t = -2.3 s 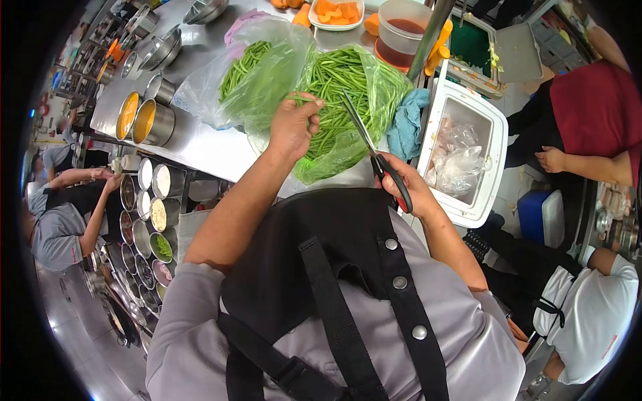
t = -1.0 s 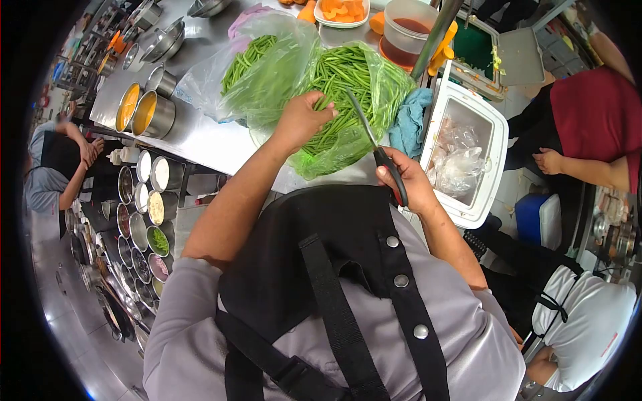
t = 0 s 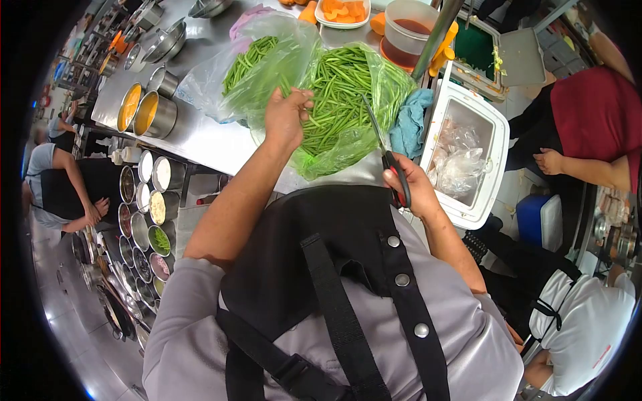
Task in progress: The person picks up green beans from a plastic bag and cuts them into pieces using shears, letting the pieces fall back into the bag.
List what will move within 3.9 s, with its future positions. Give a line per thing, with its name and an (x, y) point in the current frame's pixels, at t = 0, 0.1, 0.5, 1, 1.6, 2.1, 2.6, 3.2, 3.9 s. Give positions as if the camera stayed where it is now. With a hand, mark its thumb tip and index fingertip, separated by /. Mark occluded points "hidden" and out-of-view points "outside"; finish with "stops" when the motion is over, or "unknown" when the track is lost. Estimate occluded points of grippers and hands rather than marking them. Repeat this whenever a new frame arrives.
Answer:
handful of green beans: (291, 93) (296, 98) (324, 99) (322, 106) (316, 110) (306, 101) (311, 105) (325, 100) (323, 104)
left hand: (306, 92)/(298, 87) (302, 95)/(296, 91) (334, 104)/(327, 101) (329, 110)/(323, 103) (323, 112)/(314, 108) (319, 102)/(313, 96) (321, 107)/(318, 99) (329, 104)/(321, 104) (335, 110)/(333, 111)

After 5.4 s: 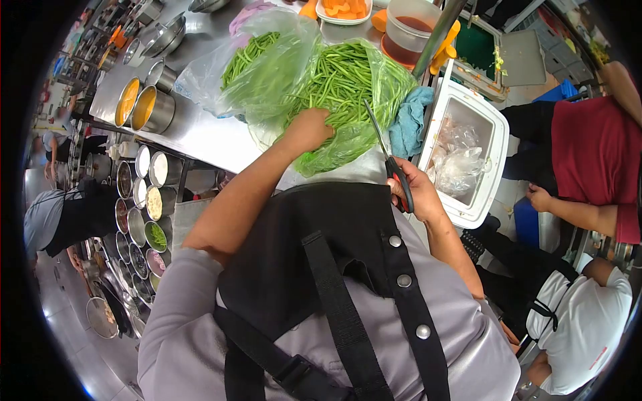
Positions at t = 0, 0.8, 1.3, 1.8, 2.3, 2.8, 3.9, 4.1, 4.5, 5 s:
black and red kitchen shears: (388, 160) (382, 154) (378, 155) (394, 156) (392, 156) (384, 152) (377, 152) stops
handful of green beans: (327, 120) (318, 100) (306, 95) (330, 102) (336, 107) (322, 101) (310, 96) (305, 92) (228, 53) hidden
left hand: (333, 127)/(321, 120) (331, 113)/(326, 108) (324, 97)/(315, 92) (339, 113)/(337, 113) (338, 118)/(334, 111) (334, 113)/(334, 105) (325, 98)/(318, 91) (319, 98)/(314, 91) (235, 57)/(228, 51) (258, 95)/(244, 69)
right hand: (385, 179)/(385, 159) (380, 170)/(377, 155) (386, 177)/(373, 154) (397, 170)/(389, 157) (394, 174)/(389, 155) (388, 174)/(382, 149) (379, 172)/(374, 149) (373, 171)/(372, 152) stops

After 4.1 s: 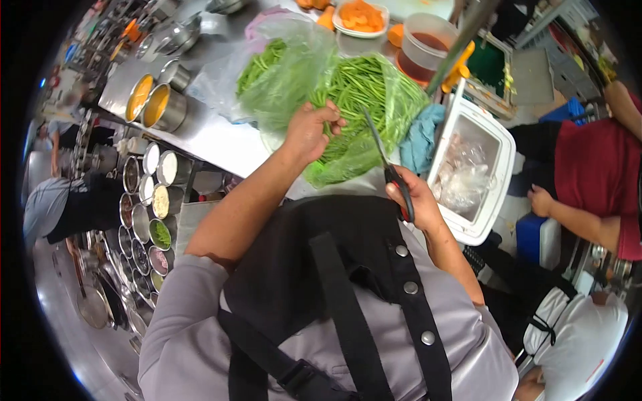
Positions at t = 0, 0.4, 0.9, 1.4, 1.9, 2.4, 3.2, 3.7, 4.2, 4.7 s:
black and red kitchen shears: (388, 168) (389, 172) (388, 171) (386, 172) (389, 173) (395, 185) (413, 178) (395, 197) (420, 209) (401, 197)
green plastic bag of beans: (361, 114) (361, 114) (361, 114) (361, 114) (361, 114) (359, 114) (367, 96) (358, 117) (359, 115) (358, 121)
handful of green beans: (322, 105) (246, 58) hidden hidden hidden hidden hidden hidden hidden hidden
left hand: (336, 112)/(330, 105) (252, 64)/(246, 57) (274, 104)/(261, 77) (291, 83)/(280, 61) (331, 158)/(340, 131) (310, 162)/(332, 138) (331, 99)/(347, 89) (321, 182)/(333, 174) (338, 136)/(355, 124) (336, 169)/(340, 160)
right hand: (384, 186)/(384, 167) (380, 190)/(384, 170) (380, 190)/(383, 170) (379, 188)/(382, 171) (382, 189)/(385, 173) (392, 202)/(394, 181) (408, 196)/(411, 176) (396, 214)/(396, 193) (418, 227)/(422, 208) (400, 211)/(399, 193)

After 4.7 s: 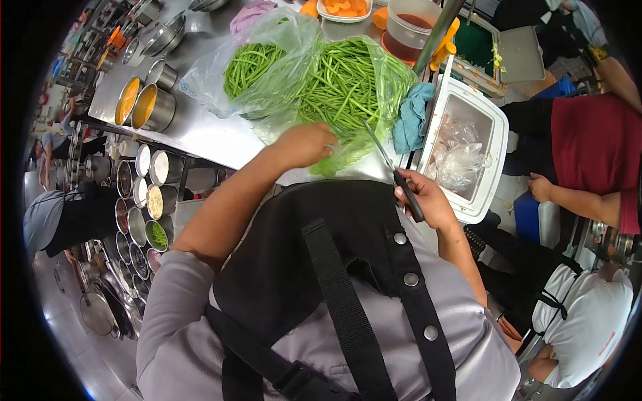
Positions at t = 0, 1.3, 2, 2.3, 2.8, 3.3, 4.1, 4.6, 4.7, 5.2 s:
black and red kitchen shears: (395, 174) (382, 146) (375, 147) (372, 142) (381, 154) (388, 151) (381, 151) (382, 152) (383, 154) (385, 147)
handful of green beans: hidden (321, 110) (311, 110) (312, 111) (306, 88) (303, 91) (313, 101) (305, 93) (299, 91) (299, 90)
left hand: (327, 151)/(331, 142) (320, 117)/(317, 108) (310, 118)/(308, 106) (312, 119)/(309, 106) (321, 89)/(315, 86) (314, 87)/(310, 82) (321, 109)/(321, 105) (319, 92)/(319, 88) (310, 87)/(307, 81) (311, 86)/(312, 80)
right hand: (395, 188)/(394, 171) (385, 165)/(379, 144) (380, 168)/(372, 143) (376, 165)/(370, 140) (386, 177)/(380, 149) (383, 170)/(384, 148) (384, 171)/(379, 147) (386, 172)/(382, 150) (388, 177)/(381, 153) (379, 165)/(379, 143)

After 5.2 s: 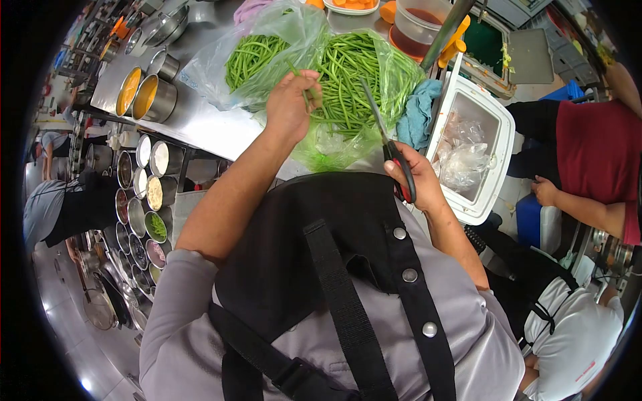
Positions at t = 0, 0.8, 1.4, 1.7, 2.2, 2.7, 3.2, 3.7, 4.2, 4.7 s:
black and red kitchen shears: (388, 145) (385, 143) (388, 150) (385, 145) (402, 163) (390, 140) (388, 150) (382, 145) (378, 146) (388, 143)
handful of green beans: (301, 83) (318, 91) (296, 81) (303, 81) (311, 80) (319, 80) (299, 76) (300, 78) (295, 71) (248, 42)
left hand: (314, 80)/(315, 74) (331, 101)/(323, 100) (314, 82)/(308, 78) (321, 85)/(317, 81) (354, 86)/(344, 73) (336, 84)/(331, 81) (311, 73)/(308, 73) (317, 78)/(313, 75) (311, 74)/(307, 69) (257, 38)/(263, 40)
right hand: (382, 164)/(383, 140) (389, 166)/(384, 138) (397, 174)/(389, 148) (386, 168)/(382, 141) (398, 186)/(400, 160) (400, 170)/(389, 134) (392, 175)/(387, 149) (389, 169)/(380, 142) (388, 174)/(378, 142) (385, 163)/(386, 140)

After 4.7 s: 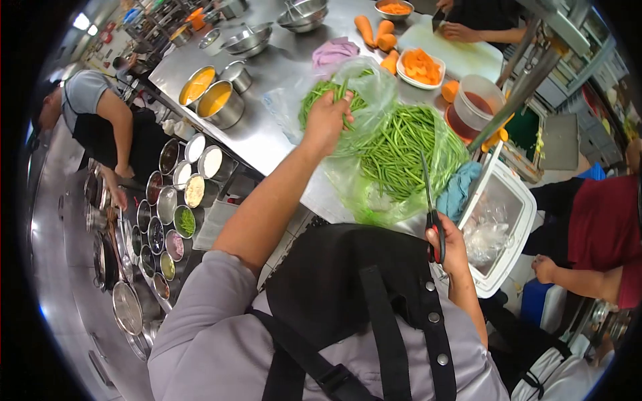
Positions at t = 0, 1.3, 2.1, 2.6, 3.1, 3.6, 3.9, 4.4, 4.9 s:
black and red kitchen shears: (431, 213) (428, 229) (428, 228) (429, 227) (430, 223) (430, 220) (431, 222) (433, 225) (434, 217)
handful of green beans: hidden hidden (389, 175) (376, 151) (379, 153) (377, 156) (378, 157) (390, 158) (393, 148)
left hand: (349, 94)/(352, 97) (368, 141)/(368, 134) (388, 178)/(392, 169) (382, 152)/(382, 147) (384, 154)/(382, 149) (385, 157)/(383, 150) (383, 141)/(383, 140) (393, 163)/(390, 157) (400, 156)/(401, 155)
right hand: (426, 229)/(429, 210) (416, 249)/(427, 226) (424, 249)/(427, 224) (430, 249)/(427, 227) (436, 248)/(429, 222) (433, 241)/(427, 217) (424, 239)/(427, 220) (429, 243)/(431, 220) (438, 242)/(433, 212)

